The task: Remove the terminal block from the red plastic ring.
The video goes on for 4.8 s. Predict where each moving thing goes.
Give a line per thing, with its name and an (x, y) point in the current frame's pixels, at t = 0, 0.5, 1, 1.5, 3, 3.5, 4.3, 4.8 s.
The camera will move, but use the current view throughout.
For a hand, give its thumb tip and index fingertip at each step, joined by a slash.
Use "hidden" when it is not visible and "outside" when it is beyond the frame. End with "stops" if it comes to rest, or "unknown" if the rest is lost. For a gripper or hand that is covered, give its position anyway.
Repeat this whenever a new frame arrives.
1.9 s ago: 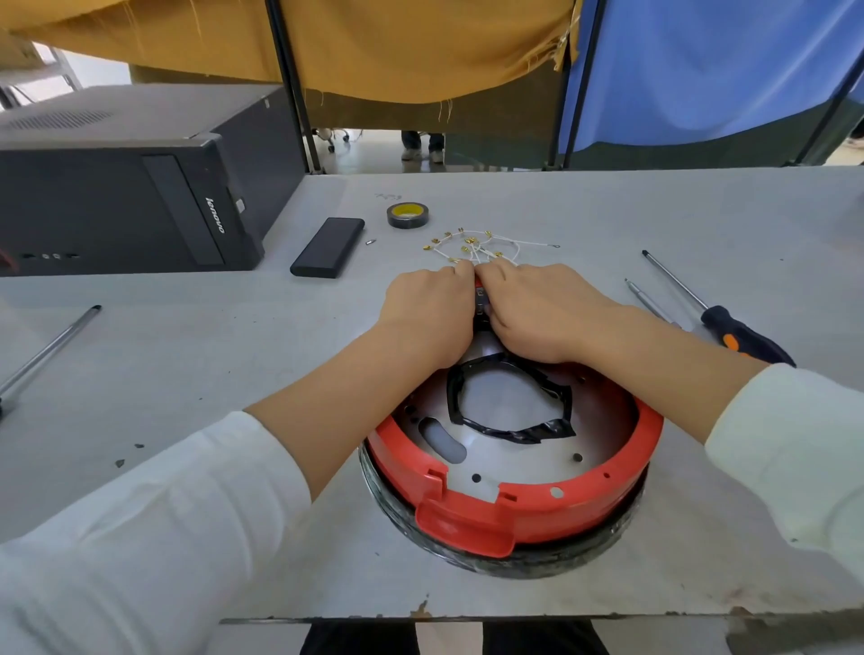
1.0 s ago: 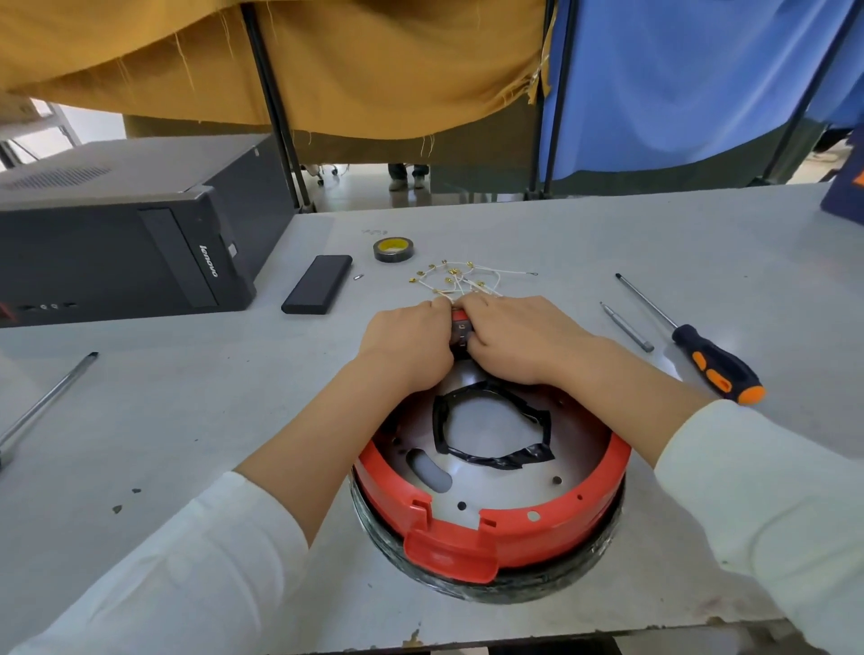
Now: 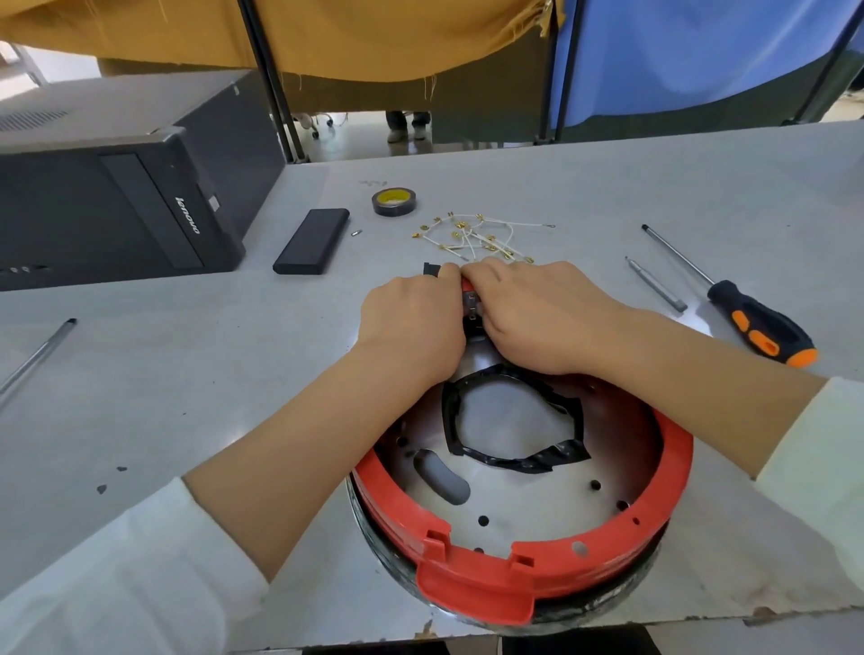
round cooker base with red plastic ring: (517, 452) (513, 440) (513, 443) (510, 440) (513, 437) (506, 429) (513, 435) (511, 425)
left hand: (434, 302)/(442, 281) (451, 298)/(440, 279) (442, 301)/(442, 291) (468, 304)/(443, 290) (435, 296)/(438, 281) (444, 292)/(439, 281) stops
right hand: (478, 298)/(461, 269) (480, 295)/(457, 260) (484, 298)/(469, 269) (479, 295)/(491, 277) (478, 292)/(492, 275) (480, 291)/(495, 280) (479, 292)/(491, 271) (476, 286)/(490, 272)

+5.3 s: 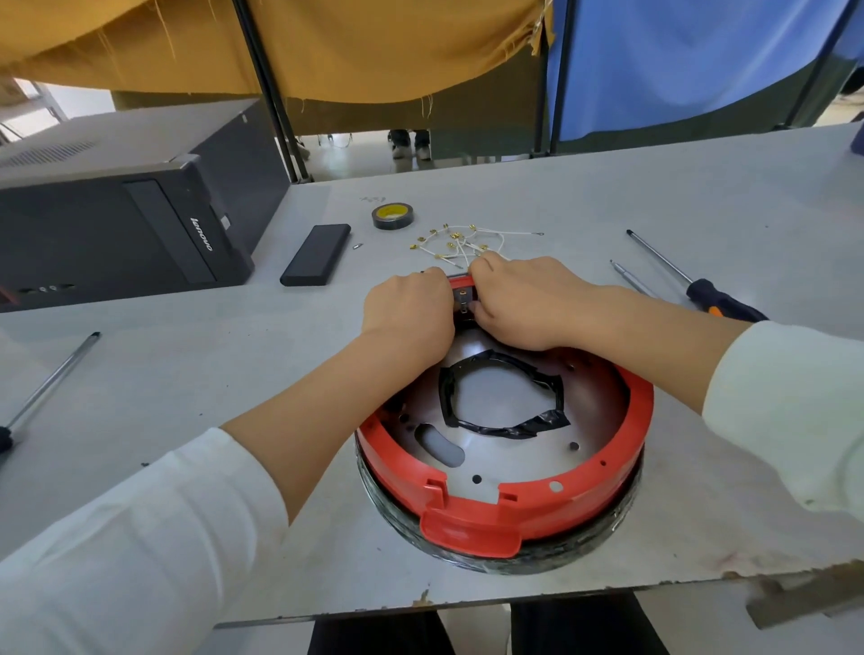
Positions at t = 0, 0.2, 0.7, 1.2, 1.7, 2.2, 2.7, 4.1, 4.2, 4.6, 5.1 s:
round cooker base with red plastic ring: (502, 419) (503, 420) (504, 419) (508, 420) (510, 421) (513, 424) (512, 425) (527, 434) (527, 434) (524, 438) (519, 435)
gray terminal block: (463, 300) (466, 299) (462, 300) (466, 297) (463, 300) (467, 301) (464, 303) hidden hidden hidden (427, 277)
left hand: (430, 301)/(427, 289) (432, 301)/(430, 287) (449, 289)/(436, 279) (440, 297)/(434, 281) (435, 294)/(438, 273) (433, 302)/(433, 282) (433, 297)/(435, 279) (423, 308)/(429, 297) (422, 309)/(428, 292) (425, 309)/(427, 295) (428, 306)/(431, 290)
right hand: (467, 293)/(481, 275) (469, 293)/(480, 274) (468, 287)/(480, 286) (468, 284)/(467, 278) (470, 294)/(457, 266) (470, 296)/(460, 266) (469, 290)/(459, 276) (444, 297)/(429, 273) (433, 295)/(423, 279) (417, 296)/(399, 278) (481, 285)/(478, 286)

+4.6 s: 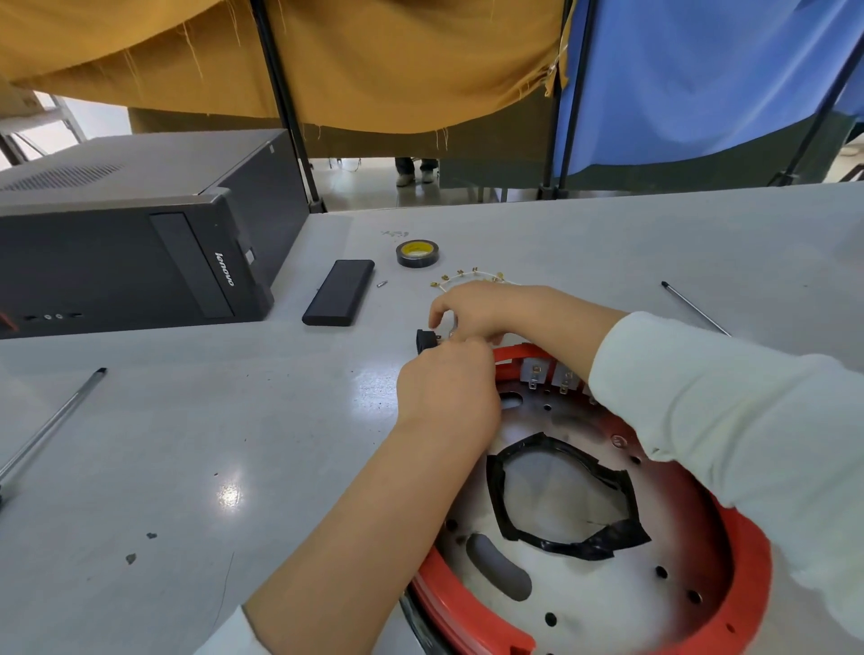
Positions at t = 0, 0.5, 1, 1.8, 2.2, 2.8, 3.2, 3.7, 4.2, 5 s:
round cooker base with red plastic ring: (578, 520) (570, 514) (538, 500) (536, 502) (537, 500) (543, 497) (543, 494) (540, 490) (544, 495) (547, 497)
gray terminal block: (535, 370) (529, 366) (503, 363) (500, 360) (501, 359) (503, 358) (504, 357) (499, 355) (503, 354) (497, 330)
left hand: (468, 366)/(467, 349) (470, 363)/(471, 344) (476, 364)/(460, 334) (476, 352)/(472, 340) (471, 355)/(474, 335) (472, 358)/(478, 336) (476, 359)/(484, 329) (476, 356)/(474, 334) (470, 358)/(468, 343) (463, 350)/(469, 333)
right hand: (449, 344)/(429, 322) (532, 345)/(522, 342) (513, 351)/(510, 352) (509, 344)/(514, 342) (507, 354)/(511, 336) (507, 352)/(513, 330) (509, 353)/(514, 328) (510, 352)/(512, 327) (508, 351)/(516, 326) (508, 344)/(511, 329)

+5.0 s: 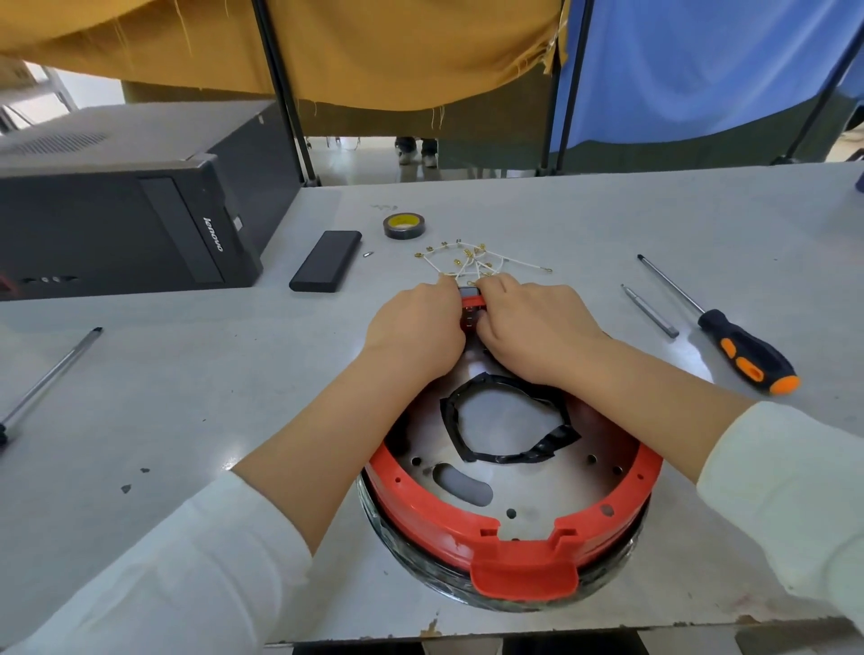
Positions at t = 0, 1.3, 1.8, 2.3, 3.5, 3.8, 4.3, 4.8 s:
round cooker base with red plastic ring: (510, 446) (518, 478) (517, 477) (514, 472) (502, 459) (507, 462) (498, 456) (500, 463)
gray terminal block: hidden (497, 342) (497, 342) (497, 342) (473, 325) stops
left hand: (436, 311)/(443, 296) (431, 341)/(443, 322) (435, 338)/(447, 319) (434, 339)/(445, 317) (466, 317)/(447, 315) (455, 315)/(443, 315) (462, 319)/(441, 311) (444, 324)/(439, 303)
right hand: (479, 306)/(483, 292) (495, 308)/(492, 302) (493, 314)/(486, 294) (478, 283)/(479, 253) (472, 319)/(473, 316) (474, 314)/(464, 305) (475, 325)/(464, 304) (475, 321)/(465, 302)

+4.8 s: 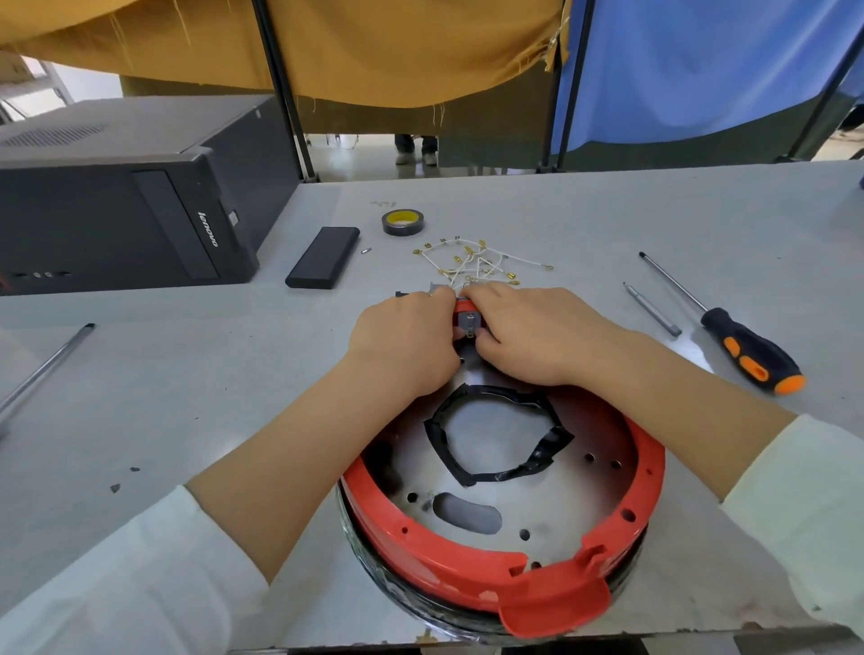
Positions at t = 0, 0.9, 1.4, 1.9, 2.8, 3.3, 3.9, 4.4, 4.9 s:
gray terminal block: (468, 321) (469, 323) (468, 321) (466, 297) (521, 295) (510, 287) stops
gray terminal block: (499, 333) (499, 333) (499, 333) (499, 333) (499, 333) (499, 333) (487, 324) (483, 331) (477, 326)
left hand: (443, 321)/(438, 299) (432, 313)/(436, 303) (429, 317)/(443, 294) (428, 318)/(437, 308) (438, 314)/(441, 308) (434, 321)/(445, 311) (422, 316)/(436, 311) (450, 342)/(428, 308) (451, 323)/(445, 315)
right hand: (474, 318)/(464, 298) (475, 320)/(462, 296) (474, 314)/(468, 295) (472, 284)/(465, 299) (517, 314)/(506, 305) (520, 290)/(498, 270) (488, 312)/(497, 309) (471, 327)/(457, 274) (480, 316)/(479, 311)

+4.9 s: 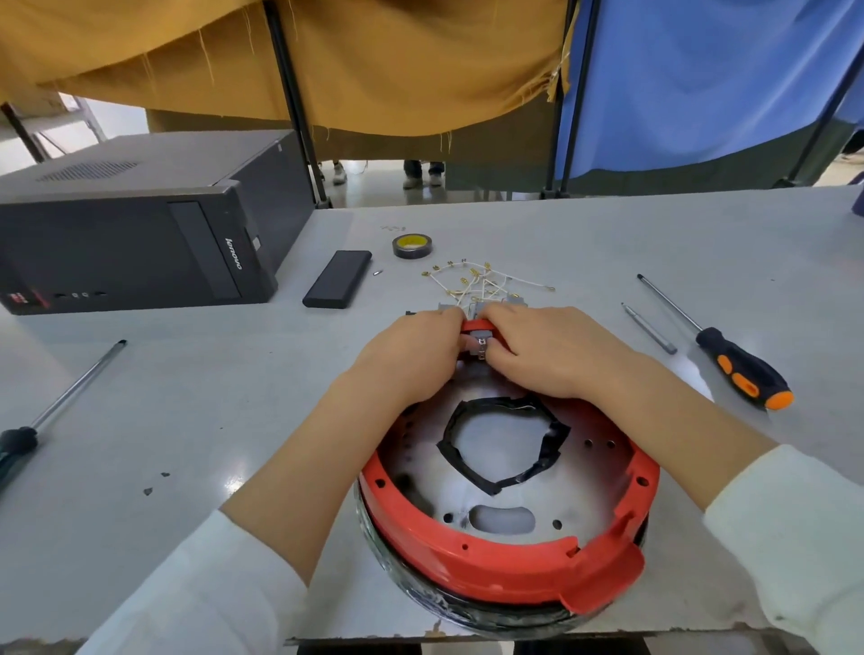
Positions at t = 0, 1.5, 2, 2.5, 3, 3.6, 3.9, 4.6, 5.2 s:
left hand: (458, 341)/(452, 333) (459, 343)/(456, 331) (469, 339)/(456, 328) (461, 329)/(454, 324) (440, 331)/(452, 315) (450, 332)/(451, 322) stops
right hand: (485, 334)/(484, 329) (486, 336)/(469, 303) (488, 337)/(470, 306) (488, 334)/(467, 307) (484, 333)/(472, 304) (487, 337)/(473, 307) (492, 341)/(474, 305) (488, 336)/(483, 311) (494, 341)/(485, 311)

